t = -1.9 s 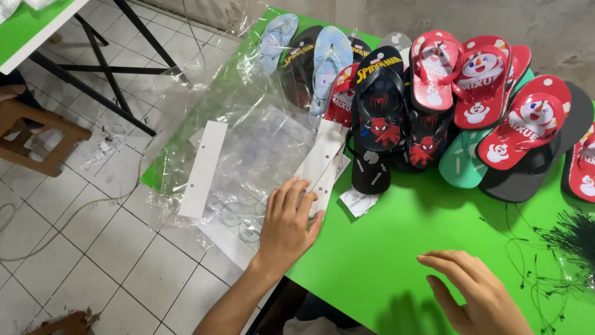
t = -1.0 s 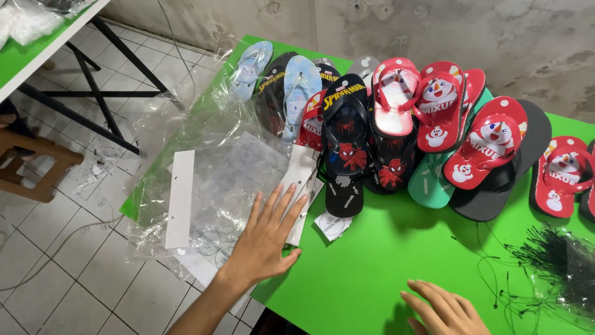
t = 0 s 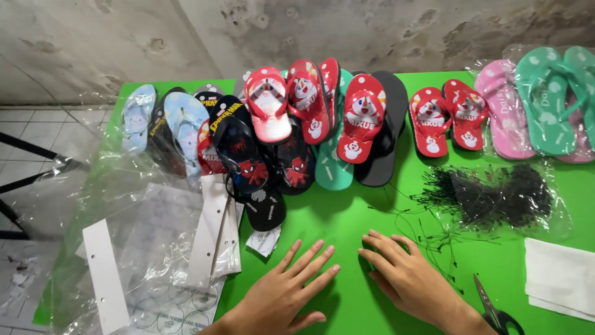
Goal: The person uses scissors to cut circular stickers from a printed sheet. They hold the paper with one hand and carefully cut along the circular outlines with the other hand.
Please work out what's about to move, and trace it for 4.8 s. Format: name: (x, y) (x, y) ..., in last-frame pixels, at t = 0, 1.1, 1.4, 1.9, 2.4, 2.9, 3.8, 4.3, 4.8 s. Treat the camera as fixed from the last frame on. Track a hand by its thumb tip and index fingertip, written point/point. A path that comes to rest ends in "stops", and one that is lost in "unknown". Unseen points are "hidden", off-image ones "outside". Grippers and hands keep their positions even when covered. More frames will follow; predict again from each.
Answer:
printed round-sticker sheet: (181, 288) (181, 288) (181, 288) (197, 313) (202, 306) (209, 306) (193, 295) (178, 306) (203, 308)
left hand: (329, 319)/(340, 268) (196, 289)/(185, 246) (197, 288)/(187, 245) (197, 292)/(187, 248) (193, 291)/(187, 253) (201, 300)/(192, 262) outside/(167, 324) outside outside
right hand: (371, 271)/(360, 252) (221, 332)/(206, 329) (223, 327)/(208, 319) (221, 328)/(204, 315) outside/(209, 313) (230, 333)/(217, 317) (220, 299)/(236, 309) (196, 298)/(209, 313) (223, 295)/(229, 309)

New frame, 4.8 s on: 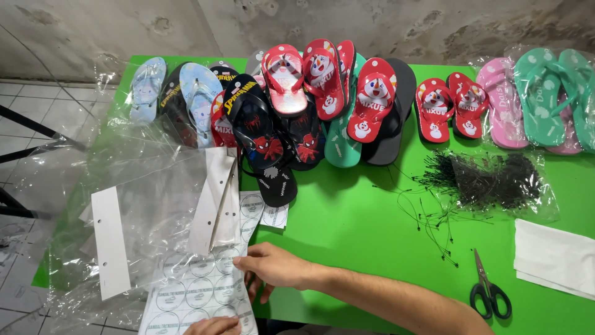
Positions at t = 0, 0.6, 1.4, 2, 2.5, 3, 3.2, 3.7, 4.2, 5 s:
printed round-sticker sheet: (203, 284) (228, 296) (322, 287) (330, 235) (213, 224) (199, 221) (201, 213) (210, 213) (214, 208) (249, 226)
printed round-sticker sheet: hidden hidden hidden (307, 124) (158, 153) (169, 160) (190, 162) stops
black-handled scissors: (485, 286) (485, 286) (485, 286) (485, 286) (485, 286) (483, 285) (484, 287) (485, 286) (483, 286) (525, 285)
left hand: outside/(242, 325) (212, 321)/(218, 280) (247, 263)/(243, 223) (256, 235)/(272, 214) (168, 203)/(153, 181) (233, 240)/(198, 198) (258, 254)/(231, 218) (240, 244)/(238, 231) (235, 248)/(233, 230) (247, 227)/(270, 213)
right hand: (234, 260)/(239, 274) (261, 265)/(279, 265) (363, 269)/(349, 272) (395, 238)/(375, 222) (376, 257)/(364, 227) (483, 296)/(491, 274) (483, 310)/(493, 288) (485, 311)/(492, 291) (480, 310)/(489, 284) (521, 302)/(510, 268)

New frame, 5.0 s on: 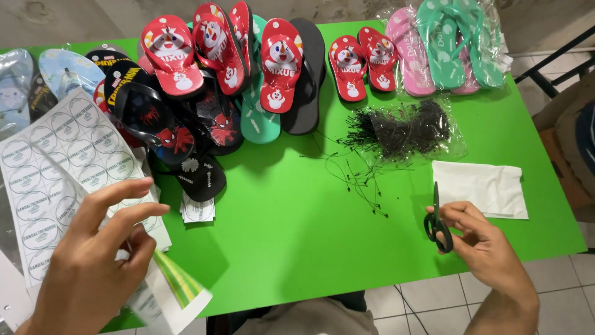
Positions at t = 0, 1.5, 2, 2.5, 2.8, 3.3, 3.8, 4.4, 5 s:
printed round-sticker sheet: (107, 233) (253, 142) (257, 165) (241, 166) (243, 171) (223, 174) (191, 168) (198, 166) (200, 172)
black-handled scissors: (437, 221) (345, 131) (330, 130) (306, 141) (305, 143) (294, 150) (306, 146) (264, 182) (259, 178)
left hand: (141, 230)/(162, 209) (310, 221)/(312, 220) (281, 206)/(307, 209) (295, 208)/(312, 205) (291, 206)/(308, 205) (284, 200)/(293, 193) (277, 183)/(287, 188) (281, 180)/(284, 184) (283, 186)/(284, 178)
right hand: (439, 237)/(428, 208) (331, 157)/(348, 151) (332, 164)/(346, 154) (318, 174)/(329, 159) (319, 174)/(331, 162) (316, 192)/(323, 179) (325, 184)/(330, 174) (291, 228)/(295, 226) (287, 228)/(296, 227)

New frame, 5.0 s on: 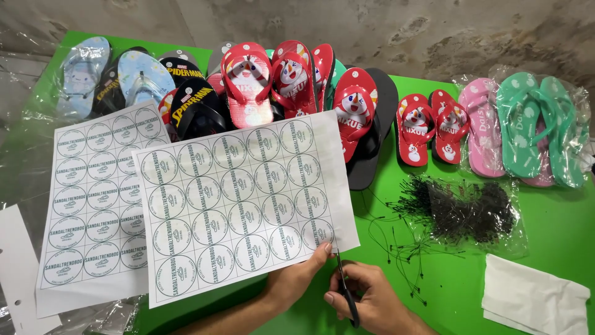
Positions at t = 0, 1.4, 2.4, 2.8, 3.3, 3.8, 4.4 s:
left hand: (328, 245)/(327, 233) (325, 247)/(322, 231) (325, 243)/(330, 262) (326, 244)/(330, 257) (326, 247)/(330, 263) (326, 247)/(329, 268) (327, 248)/(329, 271)

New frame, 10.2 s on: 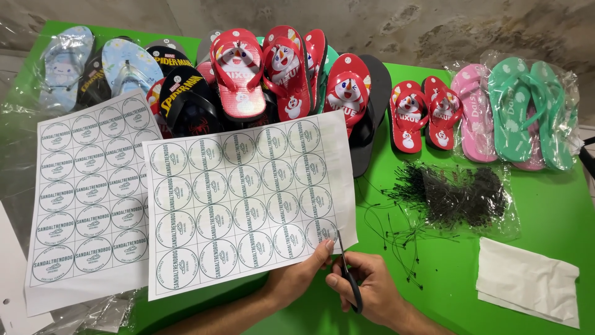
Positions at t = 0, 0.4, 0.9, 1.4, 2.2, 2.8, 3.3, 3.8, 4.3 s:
left hand: (331, 241)/(326, 261) (332, 242)/(328, 263) (331, 241)/(328, 261) (332, 242)/(329, 263) (332, 243)/(331, 261) (330, 242)/(332, 232) (329, 241)/(329, 223) (327, 240)/(323, 255) (331, 241)/(328, 257)
right hand: (326, 278)/(336, 283) (326, 277)/(338, 284) (326, 276)/(338, 282) (326, 274)/(336, 281) (326, 274)/(336, 279) (327, 275)/(330, 274) (327, 275)/(331, 269) stops

